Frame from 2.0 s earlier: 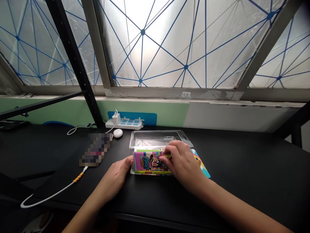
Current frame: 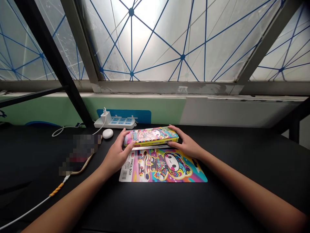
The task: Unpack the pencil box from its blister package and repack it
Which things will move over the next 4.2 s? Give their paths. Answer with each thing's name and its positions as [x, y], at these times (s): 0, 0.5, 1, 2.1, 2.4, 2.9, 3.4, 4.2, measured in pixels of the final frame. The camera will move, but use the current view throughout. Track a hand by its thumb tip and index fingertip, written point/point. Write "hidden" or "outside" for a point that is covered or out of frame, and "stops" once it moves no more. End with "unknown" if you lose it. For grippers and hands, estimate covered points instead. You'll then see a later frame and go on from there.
colorful pencil box with green interior: [152, 137] [154, 140] [147, 137] [147, 146] [145, 146] [144, 145] [144, 145] [148, 148]
printed cardboard backing card: [161, 166] [161, 166] [160, 170] [199, 154] [201, 154] [205, 157] [207, 155] [200, 159]
clear plastic blister tray: [153, 141] [153, 141] [148, 138] [147, 147] [146, 147] [146, 147] [145, 147] [149, 150]
left hand: [133, 142]/[130, 132] [148, 143]/[150, 137] [149, 139]/[147, 130] [148, 142]/[147, 141] [149, 144]/[148, 140] [149, 144]/[148, 140] [149, 143]/[148, 139] [157, 147]/[155, 140]
right hand: [169, 143]/[167, 128] [166, 148]/[163, 147] [152, 182]/[146, 160] [185, 140]/[196, 147] [179, 138]/[181, 143] [180, 141]/[188, 148] [182, 141]/[190, 145] [176, 141]/[182, 148]

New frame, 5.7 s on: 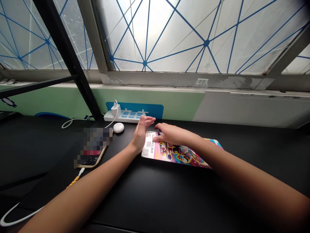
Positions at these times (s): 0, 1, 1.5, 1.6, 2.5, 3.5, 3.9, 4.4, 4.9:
colorful pencil box with green interior: hidden hidden hidden hidden [170, 144] [174, 148] [174, 148] [176, 147] [181, 143]
printed cardboard backing card: [180, 150] [184, 151] [184, 153] [184, 152] [171, 153] [177, 156] [178, 156] [179, 156] [181, 136]
clear plastic blister tray: hidden hidden hidden hidden [171, 147] [175, 150] [175, 149] [177, 149] [181, 143]
left hand: [141, 114]/[152, 119] [150, 126]/[153, 119] [150, 134]/[154, 122] [150, 133]/[153, 123] [157, 120]/[157, 127] [165, 158]/[175, 140] [167, 159]/[177, 141] [166, 158]/[179, 142] [168, 151]/[185, 136]
right hand: [152, 140]/[153, 130] [195, 140]/[195, 141] [197, 139]/[196, 141] [197, 138]/[196, 141] [198, 157]/[194, 157] [191, 157]/[185, 138] [191, 156]/[183, 146] [194, 155]/[188, 136] [195, 156]/[199, 131]

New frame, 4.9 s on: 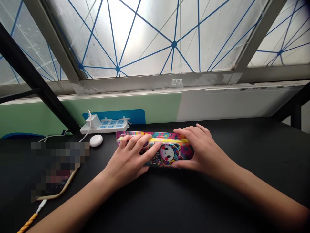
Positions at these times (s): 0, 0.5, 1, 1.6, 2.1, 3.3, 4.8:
colorful pencil box with green interior: [157, 151] [157, 155] hidden hidden hidden [127, 147] [133, 149]
printed cardboard backing card: [157, 142] [157, 147] [158, 151] [168, 150] [179, 149] [174, 148] [205, 156]
clear plastic blister tray: [157, 151] [157, 155] hidden hidden hidden [125, 149] [135, 150]
left hand: [146, 160]/[160, 143] [153, 158]/[155, 145] [155, 164]/[155, 153] [133, 139]/[134, 132] [142, 147]/[133, 152] [127, 142]/[117, 146] [126, 137]/[124, 133]
right hand: [174, 162]/[175, 135] [178, 157]/[174, 152] [173, 167]/[162, 149] [178, 165]/[173, 147] [168, 172]/[160, 146] [173, 168]/[168, 149] [175, 161]/[159, 150]

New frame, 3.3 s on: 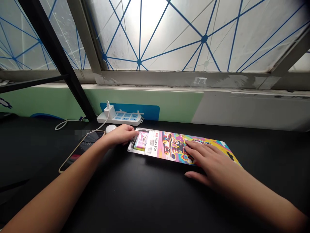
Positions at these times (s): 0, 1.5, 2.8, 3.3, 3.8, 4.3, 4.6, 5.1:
colorful pencil box with green interior: [141, 140] [147, 144] [154, 145] [165, 139] [167, 143] [167, 142] [166, 142] [167, 139]
printed cardboard backing card: [189, 149] [223, 162] [257, 175] [193, 193] [177, 172] stops
clear plastic blister tray: [139, 142] [149, 145] [156, 146] [168, 139] [171, 145] [170, 143] stops
left hand: [142, 135]/[132, 138] [142, 131]/[139, 127] [166, 156]/[166, 138] [172, 146]/[174, 137] [173, 151]/[177, 143] [172, 147]/[176, 141] [170, 146]/[176, 141] [169, 147]/[175, 142]
right hand: [187, 169]/[183, 150] [189, 162]/[174, 149] [238, 176]/[218, 164] [171, 218]/[151, 204] [146, 185]/[139, 175] [149, 186]/[140, 177] [149, 186]/[140, 177] [164, 155]/[165, 160]

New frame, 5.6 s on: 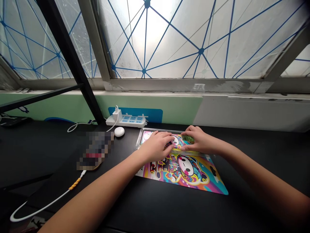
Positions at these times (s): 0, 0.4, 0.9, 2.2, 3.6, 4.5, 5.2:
colorful pencil box with green interior: [170, 141] [170, 140] [176, 135] [184, 179] [187, 174] [182, 170] [184, 172]
left hand: [173, 145]/[176, 140] [167, 137]/[163, 131] [165, 142]/[157, 132] [147, 185]/[146, 145] [156, 165]/[156, 159] [155, 184]/[151, 147] [153, 173]/[159, 158]
right hand: [180, 149]/[180, 138] [181, 149]/[183, 137] [193, 142]/[194, 134] [217, 162]/[210, 167] [215, 171]/[206, 163] [181, 163]/[177, 159] [191, 162]/[181, 159]

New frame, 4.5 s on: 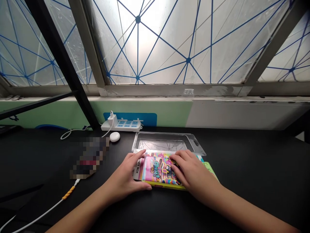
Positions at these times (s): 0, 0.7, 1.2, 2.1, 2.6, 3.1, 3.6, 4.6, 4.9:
colorful pencil box with green interior: [174, 172] [176, 173] [175, 176] [178, 174] [164, 138] [165, 142] [159, 139] [154, 148] [154, 151]
printed cardboard backing card: [170, 168] [170, 168] [170, 168] [170, 168] [170, 168] [170, 168] [170, 168] [206, 167] [208, 166]
clear plastic blister tray: [168, 143] [168, 143] [168, 143] [168, 143] [168, 143] [168, 143] [162, 140] [157, 147] [157, 151]
left hand: [149, 187]/[145, 150] [146, 175]/[152, 161] [147, 185]/[147, 155] [146, 186]/[148, 154] [151, 143]/[144, 129] [151, 149]/[148, 136] [146, 147]/[148, 137] [151, 145]/[148, 150] [156, 153]/[148, 151]
right hand: [174, 164]/[170, 161] [182, 163]/[173, 160] [220, 232]/[203, 187] [212, 190]/[208, 163] [185, 147]/[185, 133] [187, 152]/[183, 145] [183, 206]/[167, 170] [195, 150]/[204, 156] [193, 148]/[196, 150]

